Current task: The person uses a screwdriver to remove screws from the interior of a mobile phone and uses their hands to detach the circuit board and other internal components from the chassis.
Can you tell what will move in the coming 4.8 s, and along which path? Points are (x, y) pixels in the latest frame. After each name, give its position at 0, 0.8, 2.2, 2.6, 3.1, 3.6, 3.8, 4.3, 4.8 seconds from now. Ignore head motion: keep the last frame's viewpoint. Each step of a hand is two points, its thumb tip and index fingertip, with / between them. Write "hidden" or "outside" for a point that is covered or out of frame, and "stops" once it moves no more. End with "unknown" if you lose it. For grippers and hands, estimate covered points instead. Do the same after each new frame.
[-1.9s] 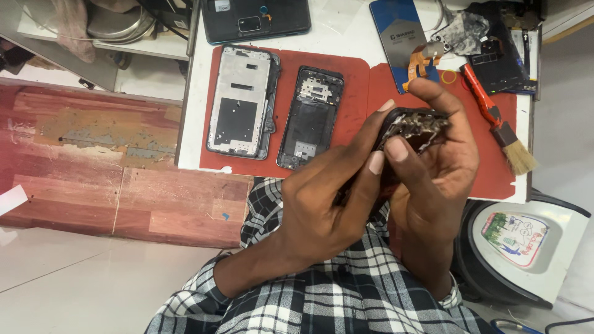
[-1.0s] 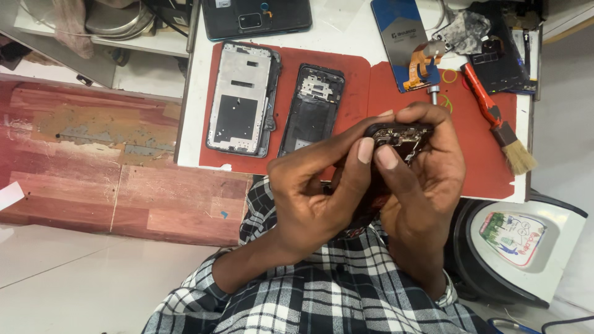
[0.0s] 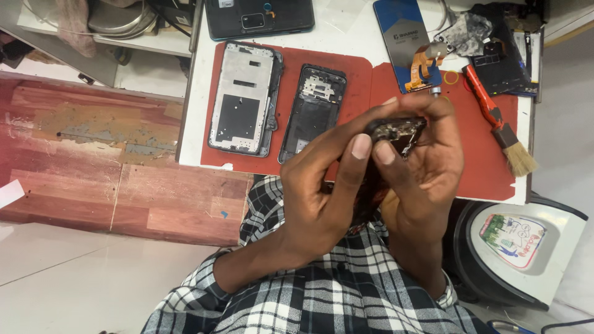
phone circuit board: (398, 135) (394, 140) (389, 130) (396, 132) (397, 138) (391, 137) (392, 138) (398, 143) (389, 146)
left hand: (360, 142)/(380, 116) (377, 166)/(355, 119) (366, 162)/(351, 120) (362, 161)/(359, 120) (365, 161)/(365, 124) (362, 164)/(362, 126) (362, 163)/(359, 121) (368, 167)/(370, 131) (365, 161)/(362, 127)
right hand: (383, 148)/(404, 116) (396, 143)/(415, 127) (373, 139)/(386, 129) (382, 142)/(382, 129) (381, 150)/(381, 135) (373, 166)/(372, 140) (372, 166)/(375, 141) (379, 170)/(382, 146) (378, 163)/(397, 128)

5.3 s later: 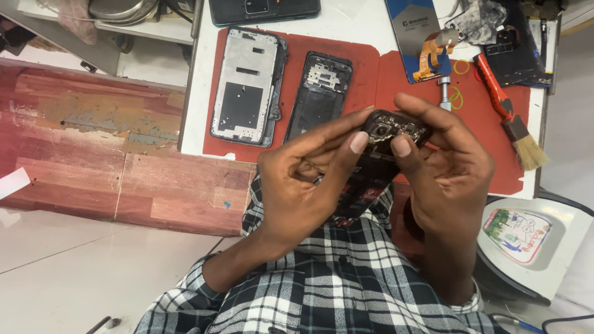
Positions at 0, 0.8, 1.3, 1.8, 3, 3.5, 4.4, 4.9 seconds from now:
opened phone chassis with battery: (376, 169) (391, 169) (400, 162) (405, 164) (399, 161) (402, 163) (401, 166) (394, 167)
phone circuit board: (394, 134) (420, 129) (430, 136) (434, 144) (430, 145) (435, 149) (433, 154) (428, 153)
left hand: (358, 147)/(365, 115) (364, 151)/(364, 116) (387, 163)/(383, 138) (392, 170)/(394, 147) (391, 165)/(391, 138) (391, 166)/(399, 145) (394, 178)/(396, 151) (387, 178)/(390, 151)
right hand: (395, 141)/(406, 106) (411, 140)/(421, 101) (410, 151)/(451, 86) (413, 156)/(447, 102) (405, 158)/(439, 106) (407, 161)/(445, 107) (408, 165)/(443, 118) (404, 163)/(430, 131)

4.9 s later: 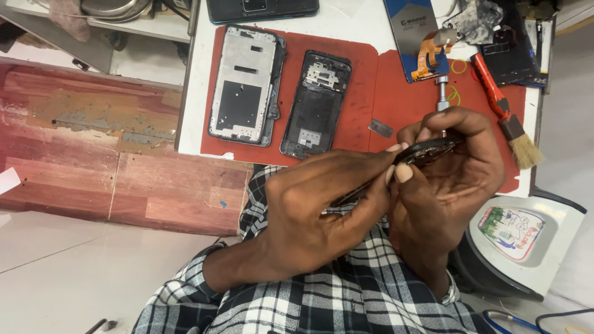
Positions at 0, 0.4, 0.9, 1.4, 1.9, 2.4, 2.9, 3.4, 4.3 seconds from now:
phone circuit board: (430, 153) (426, 151) (420, 127) (411, 124) (414, 127) (412, 133) (417, 136) (412, 131) (422, 117)
left hand: (389, 178)/(391, 151) (383, 178)/(388, 150) (392, 142)/(391, 118) (370, 122)/(374, 110) (368, 123)/(375, 112) (361, 128)/(370, 112) (376, 138)/(375, 125) (362, 120)/(375, 119) (385, 177)/(377, 108)
right hand: (405, 163)/(431, 131) (402, 165)/(428, 138) (402, 141)/(429, 86) (436, 138)/(433, 104) (439, 137)/(439, 100) (432, 142)/(437, 104) (443, 142)/(444, 107) (441, 138)/(426, 123) (420, 139)/(436, 98)

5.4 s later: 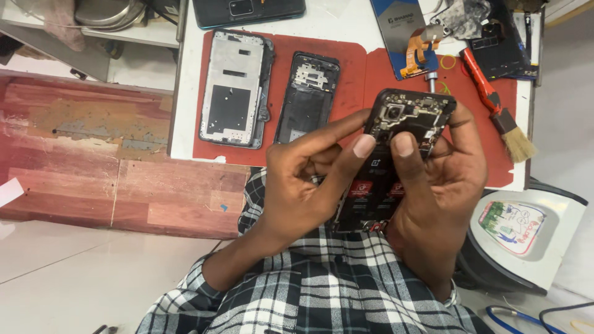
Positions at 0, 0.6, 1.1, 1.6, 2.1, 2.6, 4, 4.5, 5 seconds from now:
opened phone chassis with battery: (387, 164) (381, 177) (389, 181) (393, 165) (396, 167) (392, 168) (396, 208) (399, 194) (385, 168)
phone circuit board: (411, 118) (404, 129) (407, 131) (407, 115) (414, 121) (413, 128) (372, 162) (364, 170) (363, 163)
left hand: (368, 148)/(371, 112) (360, 150)/(369, 122) (358, 150)/(366, 116) (376, 147)/(370, 129) (374, 158)/(396, 143) (375, 144)/(381, 132) (374, 159)/(375, 123) (363, 155)/(357, 150) (373, 167)/(349, 150)
right hand: (403, 135)/(421, 108) (389, 143)/(387, 138) (428, 156)/(412, 103) (419, 148)/(454, 89) (413, 158)/(466, 94) (406, 164)/(456, 98) (399, 154)/(373, 124) (374, 194)/(407, 170) (396, 175)/(405, 162)

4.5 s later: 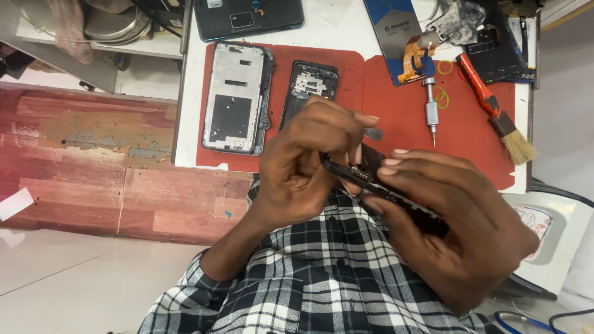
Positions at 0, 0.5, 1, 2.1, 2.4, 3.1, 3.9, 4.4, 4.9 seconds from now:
opened phone chassis with battery: (390, 192) (375, 167) (386, 159) (403, 158) (383, 148) (363, 149) (423, 117) (423, 108) (406, 114)
phone circuit board: (355, 170) (354, 162) (350, 168) (360, 155) (356, 138) hidden hidden hidden hidden
left hand: (356, 155)/(347, 150) (364, 167)/(340, 151) (361, 189)/(336, 152) (378, 202)/(350, 163) (375, 188)/(357, 142) (354, 176)/(366, 136) (423, 163)/(444, 133) (416, 148)/(433, 127) (400, 146)/(414, 121)
right hand: (366, 193)/(396, 169) (387, 174)/(394, 161) (386, 187)/(387, 177) (392, 216)/(396, 198) (361, 195)/(369, 179) (373, 160)/(384, 149) (432, 137)/(446, 116) (431, 134)/(446, 117) (417, 136)/(427, 122)

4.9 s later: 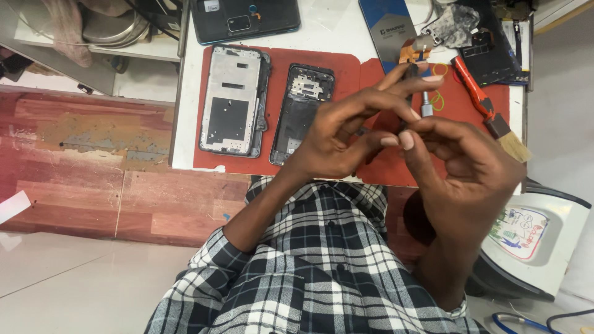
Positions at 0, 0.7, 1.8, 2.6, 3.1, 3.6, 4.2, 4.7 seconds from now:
opened phone chassis with battery: (401, 113) (369, 133) (368, 133) (370, 134) (365, 133) (363, 137) (369, 139) (377, 135)
phone circuit board: hidden (379, 97) (385, 125) (385, 111) (374, 105) (373, 112) (380, 122) (388, 136)
left hand: (396, 145)/(408, 119) (360, 105)/(383, 69) (357, 113)/(371, 74) (354, 119)/(371, 75) (349, 115)/(367, 75) (345, 126)/(368, 85) (350, 139)/(379, 96) (365, 152)/(382, 108)
right hand: (411, 135)/(422, 121) (377, 106)/(389, 86) (402, 114)/(398, 113) (404, 102)/(403, 100) (375, 110)/(382, 89) (374, 113)/(380, 103) (384, 118)/(392, 117) (389, 126)/(398, 133)

